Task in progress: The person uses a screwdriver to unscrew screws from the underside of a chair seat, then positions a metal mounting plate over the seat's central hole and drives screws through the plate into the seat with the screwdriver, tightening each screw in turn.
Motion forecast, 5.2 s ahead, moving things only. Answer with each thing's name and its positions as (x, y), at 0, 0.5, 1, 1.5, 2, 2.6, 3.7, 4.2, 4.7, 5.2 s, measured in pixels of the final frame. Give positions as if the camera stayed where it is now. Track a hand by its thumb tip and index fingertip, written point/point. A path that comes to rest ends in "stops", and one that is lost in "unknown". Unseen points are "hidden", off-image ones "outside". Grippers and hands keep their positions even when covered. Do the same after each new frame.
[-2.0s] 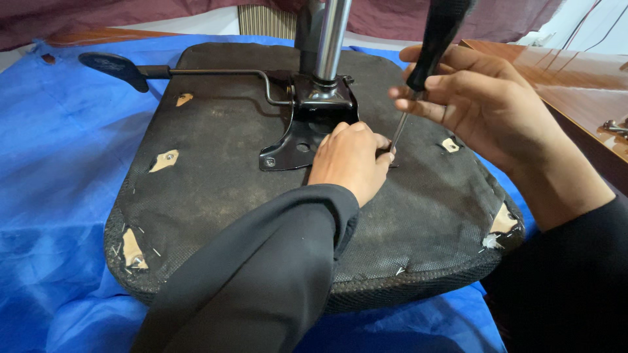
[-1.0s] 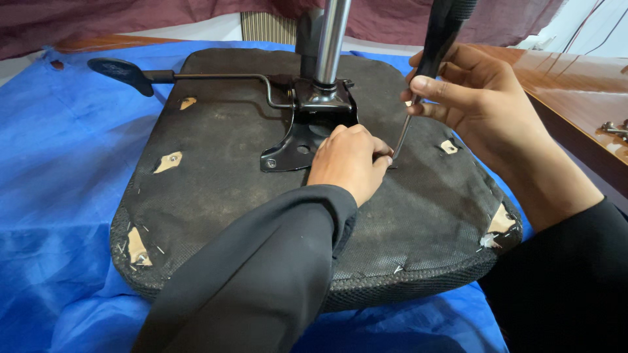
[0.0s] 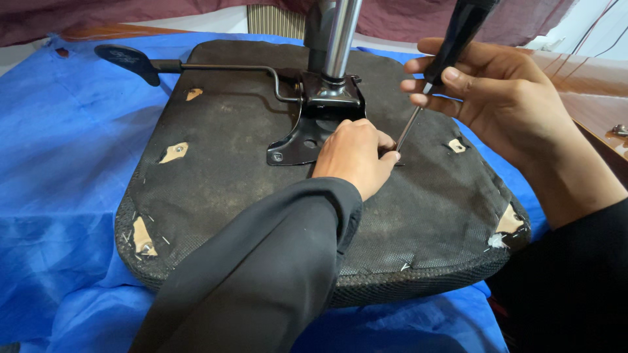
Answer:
black-handled screwdriver: (436, 71) (432, 70) (428, 75) (429, 77) (432, 70) (439, 62) (478, 51) (445, 53) (459, 52) (478, 43)
small metal screw: hidden hidden (396, 156) (397, 158) (397, 157) (402, 160) hidden (417, 165) (418, 169) (416, 156)
left hand: (395, 158)/(391, 150) (397, 154)/(392, 148) (393, 154)/(394, 148) (394, 156)/(393, 148) (395, 156)/(395, 145) (398, 157)/(396, 149) (409, 179)/(400, 159) (417, 191)/(407, 161) (413, 188)/(403, 168) (408, 190)/(402, 157)
right hand: (452, 69)/(423, 48) (445, 70)/(426, 46) (429, 79)/(417, 62) (430, 81)/(421, 65) (432, 80)/(426, 66) (441, 76)/(421, 53) (481, 60)/(459, 47) (453, 66)/(428, 45) (462, 63)/(444, 45) (482, 53)/(458, 36)

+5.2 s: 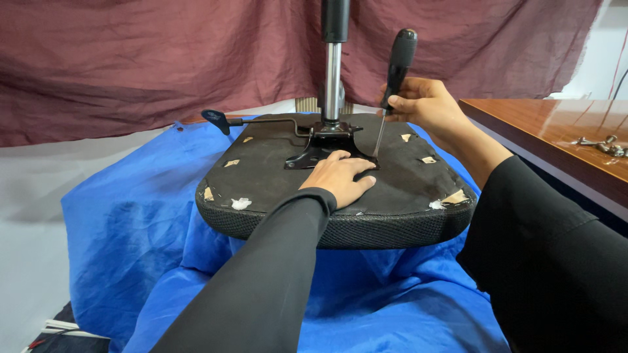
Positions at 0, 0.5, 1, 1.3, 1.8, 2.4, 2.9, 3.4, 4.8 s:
left hand: (372, 181)/(372, 165) (377, 184)/(371, 165) (377, 184)/(371, 164) (378, 184)/(371, 164) (377, 183)/(371, 164) (377, 182)/(371, 163) (378, 181)/(372, 162) (378, 181)/(371, 163) (393, 172)/(379, 159)

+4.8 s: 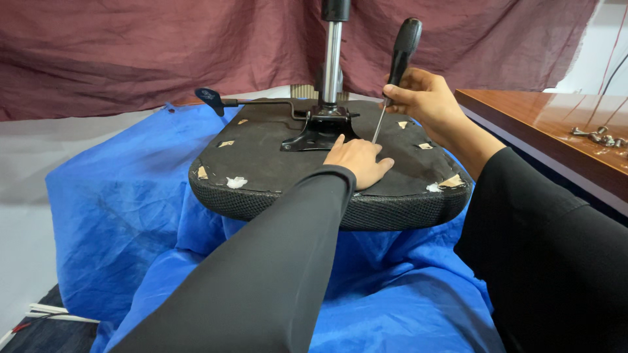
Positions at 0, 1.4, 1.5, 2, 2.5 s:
black-handled screwdriver: (394, 81) (403, 86) (405, 86) (403, 88) (407, 91)
right hand: (390, 86)/(387, 79) (410, 70)/(407, 59) (412, 73)/(414, 52) (422, 65)/(430, 24) (427, 66)/(434, 26)

